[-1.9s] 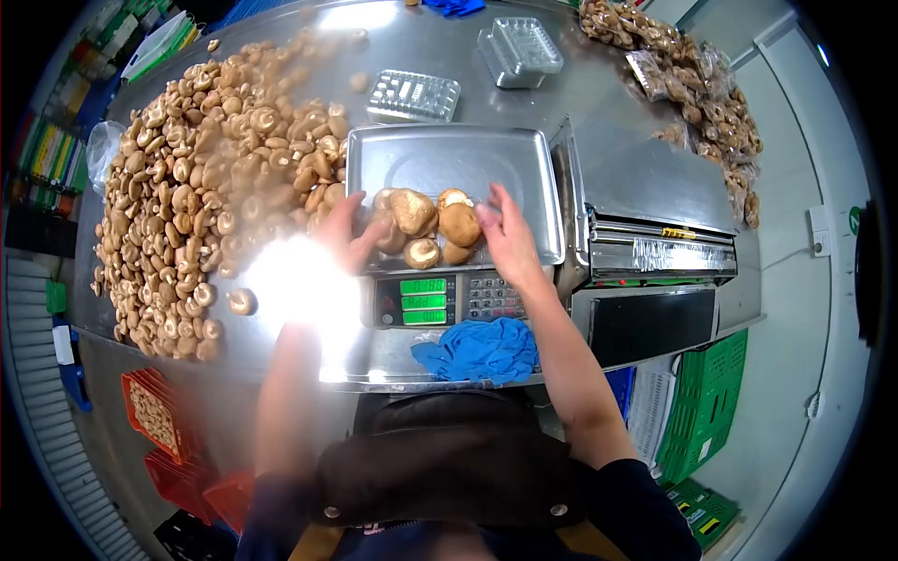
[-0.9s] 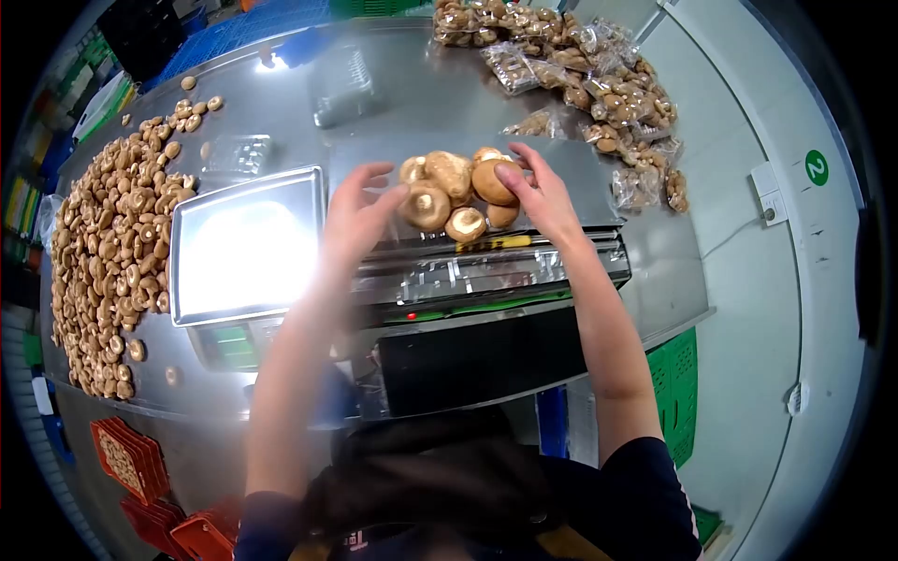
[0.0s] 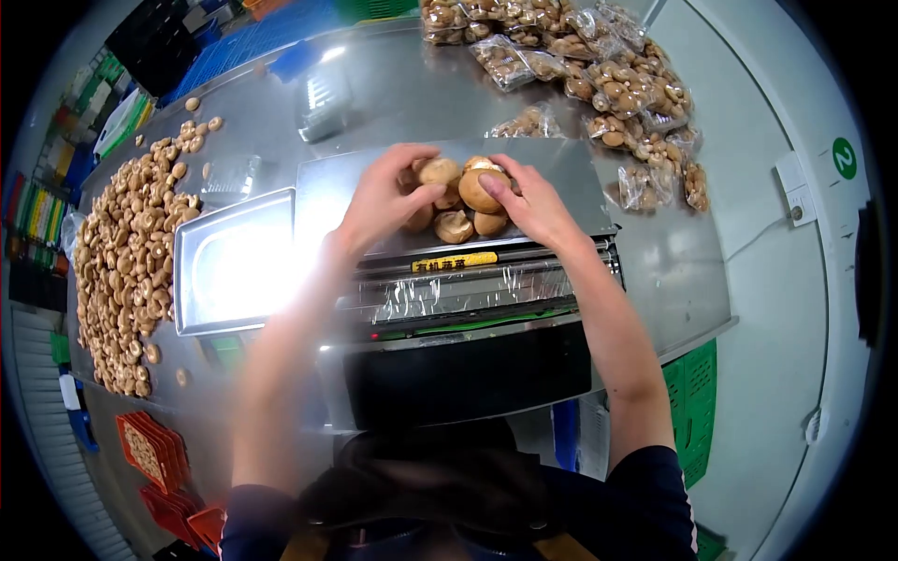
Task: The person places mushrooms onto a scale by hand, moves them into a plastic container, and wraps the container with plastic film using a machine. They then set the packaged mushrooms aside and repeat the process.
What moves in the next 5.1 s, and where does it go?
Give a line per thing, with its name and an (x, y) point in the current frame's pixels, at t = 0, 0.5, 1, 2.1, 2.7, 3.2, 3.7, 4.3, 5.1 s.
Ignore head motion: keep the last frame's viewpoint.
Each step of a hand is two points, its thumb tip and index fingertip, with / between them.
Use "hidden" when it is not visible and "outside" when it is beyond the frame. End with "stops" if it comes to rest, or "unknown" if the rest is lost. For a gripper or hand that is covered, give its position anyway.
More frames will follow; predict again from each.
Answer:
clear plastic tray of mushrooms: (455, 196) (453, 205) (450, 204) (443, 201) (443, 201) (454, 274) (439, 378) (418, 466) (382, 428)
sheet of plastic film: hidden hidden hidden (463, 292) (446, 173) (453, 270) (444, 375) (419, 463) (380, 425)
left hand: (439, 190)/(438, 153) (426, 206)/(439, 172) (418, 202)/(428, 164) (325, 309)/(352, 284) (196, 179)/(211, 166) (388, 266)/(381, 248) (355, 365)/(361, 379) (384, 445)/(384, 446) (371, 454)/(393, 451)
right hand: (484, 180)/(496, 158) (481, 179)/(475, 151) (478, 190)/(478, 151) (594, 274)/(568, 262) (648, 123)/(630, 113) (529, 244)/(539, 250) (526, 347)/(527, 357) (405, 461)/(407, 465) (419, 398)/(416, 402)

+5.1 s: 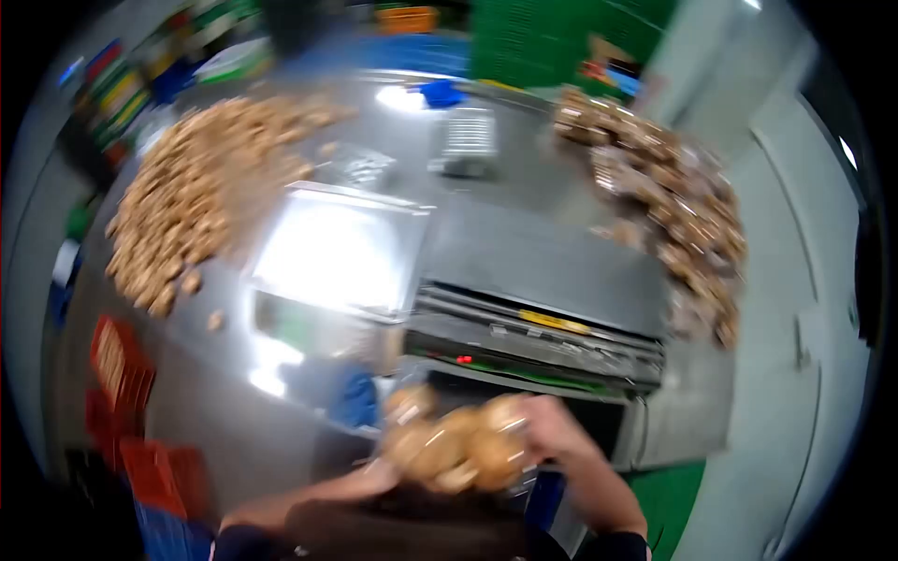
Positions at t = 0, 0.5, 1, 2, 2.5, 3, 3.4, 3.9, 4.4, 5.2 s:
clear plastic tray of mushrooms: (356, 167) (356, 167) (351, 169) (313, 158) (242, 330) (258, 258) (253, 249) (248, 245) (343, 279) (335, 277)
left hand: (431, 462)/(447, 467) (229, 347)/(213, 324) (192, 263)/(184, 245) (185, 240)/(172, 220) (185, 315)/(191, 318) (214, 243)/(218, 238) (209, 249)/(211, 244) (193, 249)/(198, 235) (268, 270)/(274, 262) (288, 285)/(297, 224)
right hand: (508, 420)/(498, 425) (420, 218)/(417, 219) (319, 172)/(323, 153) (257, 167)/(274, 126) (217, 312)/(235, 302) (252, 229)/(255, 227) (248, 213)/(252, 217) (243, 213)/(250, 210) (347, 259)/(353, 253) (297, 279)/(311, 227)

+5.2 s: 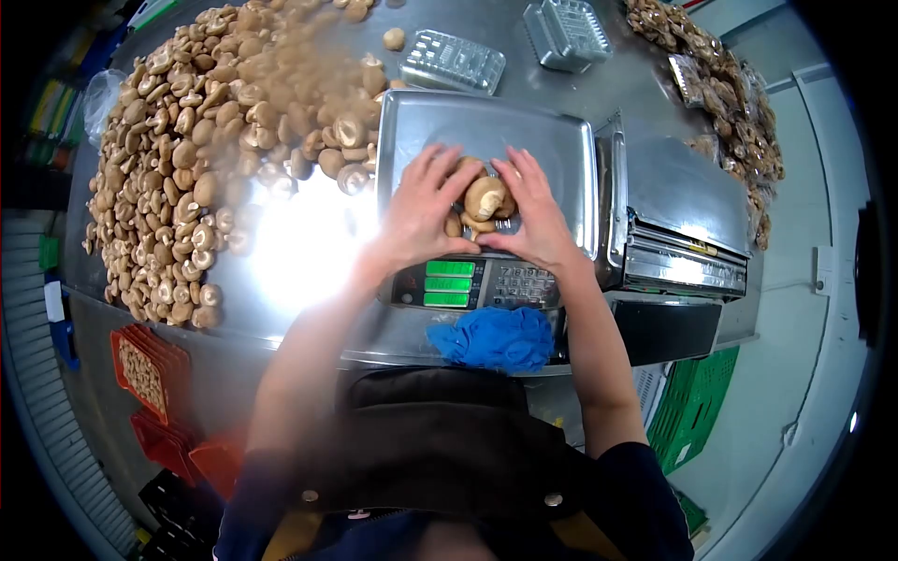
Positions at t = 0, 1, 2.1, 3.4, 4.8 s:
clear plastic tray of mushrooms: (474, 206) (464, 200) (480, 184) (468, 204) (468, 204)
left hand: (478, 250)/(481, 163) (281, 223)/(266, 208) (511, 195)/(514, 162) (375, 216)/(375, 174) (664, 257)/(695, 242)
right hand: (484, 237)/(496, 162) (309, 253)/(307, 234) (523, 209)/(552, 172) (551, 221)/(569, 190) (744, 283)/(744, 264)

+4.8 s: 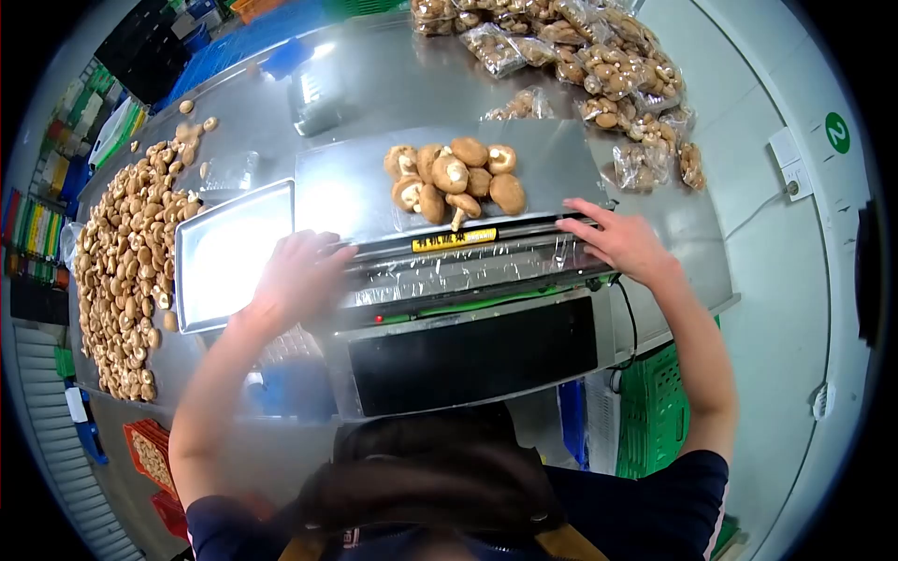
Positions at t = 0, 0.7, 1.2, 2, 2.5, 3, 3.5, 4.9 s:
clear plastic tray of mushrooms: (452, 182) (451, 181) (462, 348) (417, 440) (396, 536) (344, 441) hidden hidden
sheet of plastic film: (463, 269) (451, 174) (465, 340) (417, 440) (411, 531) (351, 435) hidden hidden
left hand: (325, 283)/(358, 247) (388, 162)/(368, 134) (407, 351)/(398, 350) (356, 432)/(352, 446) (398, 519)/(434, 473) (324, 412)/(350, 408) (172, 366)/(177, 362) (158, 338)/(150, 318)
right hand: (593, 250)/(564, 225) (500, 144)/(509, 131) (535, 325)/(547, 327) (486, 421)/(488, 425) (382, 490)/(373, 481) (381, 412)/(378, 410) (211, 210)/(212, 187) (194, 212)/(215, 201)

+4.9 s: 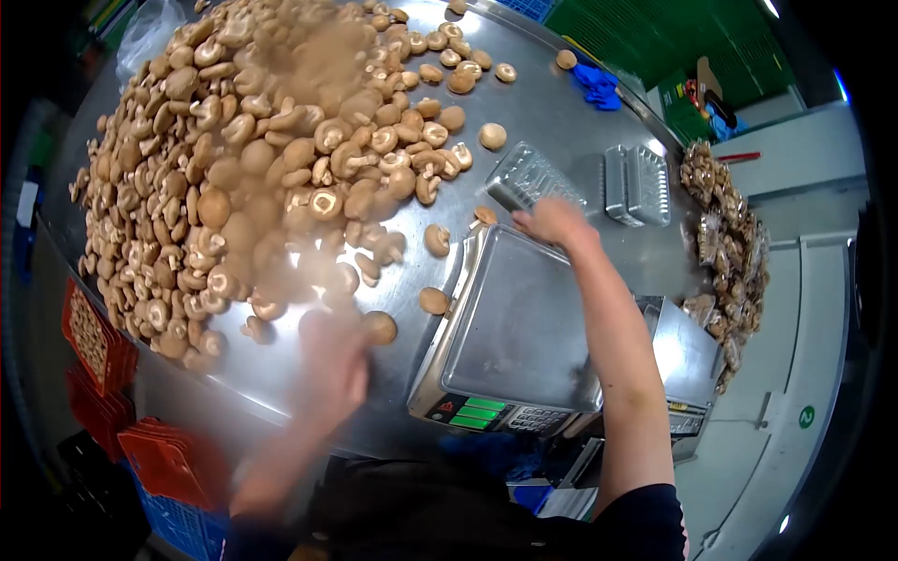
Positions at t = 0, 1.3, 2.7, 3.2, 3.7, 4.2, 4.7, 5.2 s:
clear plastic tray of mushrooms: (536, 185) (530, 182) (289, 292) (302, 314) (477, 339) (541, 360) (554, 375) (557, 380)
left hand: (355, 360)/(363, 329) (385, 309)/(392, 298) (248, 308)/(252, 297) (255, 349)/(252, 330) (418, 376)/(415, 350) (478, 365)/(478, 344) (567, 381)/(576, 343) (561, 373)/(571, 332)
right hand: (511, 214)/(536, 223) (541, 218)/(563, 168) (334, 287)/(334, 268) (361, 323)/(361, 291) (531, 375)/(543, 348) (572, 398)/(583, 376) (571, 378)/(585, 351) (603, 367)/(605, 337)

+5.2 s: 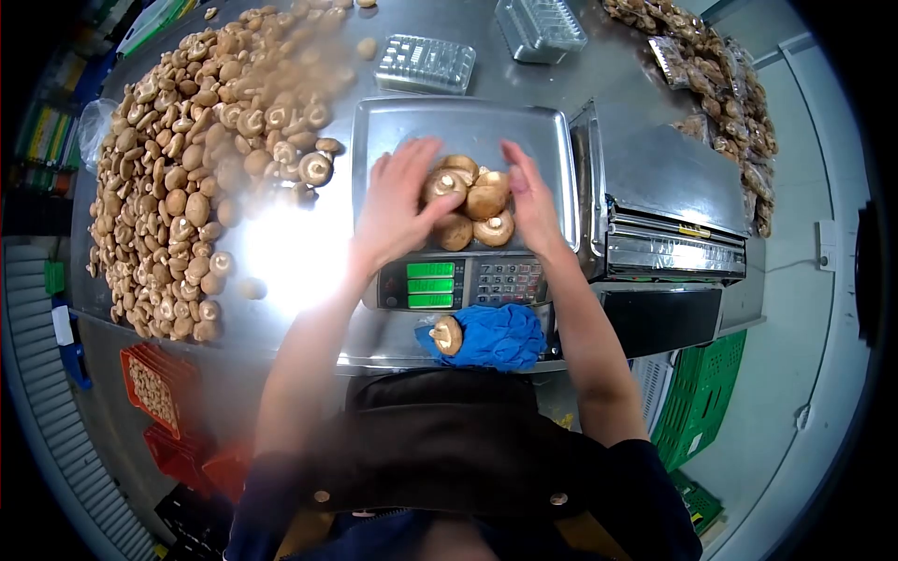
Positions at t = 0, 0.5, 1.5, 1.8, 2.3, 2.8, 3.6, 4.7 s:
clear plastic tray of mushrooms: (460, 205) (459, 199) (707, 189) (707, 189) (706, 190) (689, 308) (600, 389) (752, 222)
sheet of plastic film: hidden hidden (705, 254) (706, 259) (703, 184) (696, 301) (605, 386) (752, 217)
left hand: (445, 190)/(433, 144) (383, 227)/(379, 186) (651, 239)/(677, 216) (650, 263)/(655, 259) (701, 185)/(670, 145) (668, 318)/(661, 296) (578, 359)/(581, 374) (482, 353)/(459, 340)
right hand: (506, 171)/(507, 146) (504, 198)/(532, 169) (747, 257)/(749, 234) (743, 277)/(741, 269) (728, 185)/(724, 176) (722, 317)/(721, 308) (626, 371)/(623, 375) (783, 266)/(764, 240)

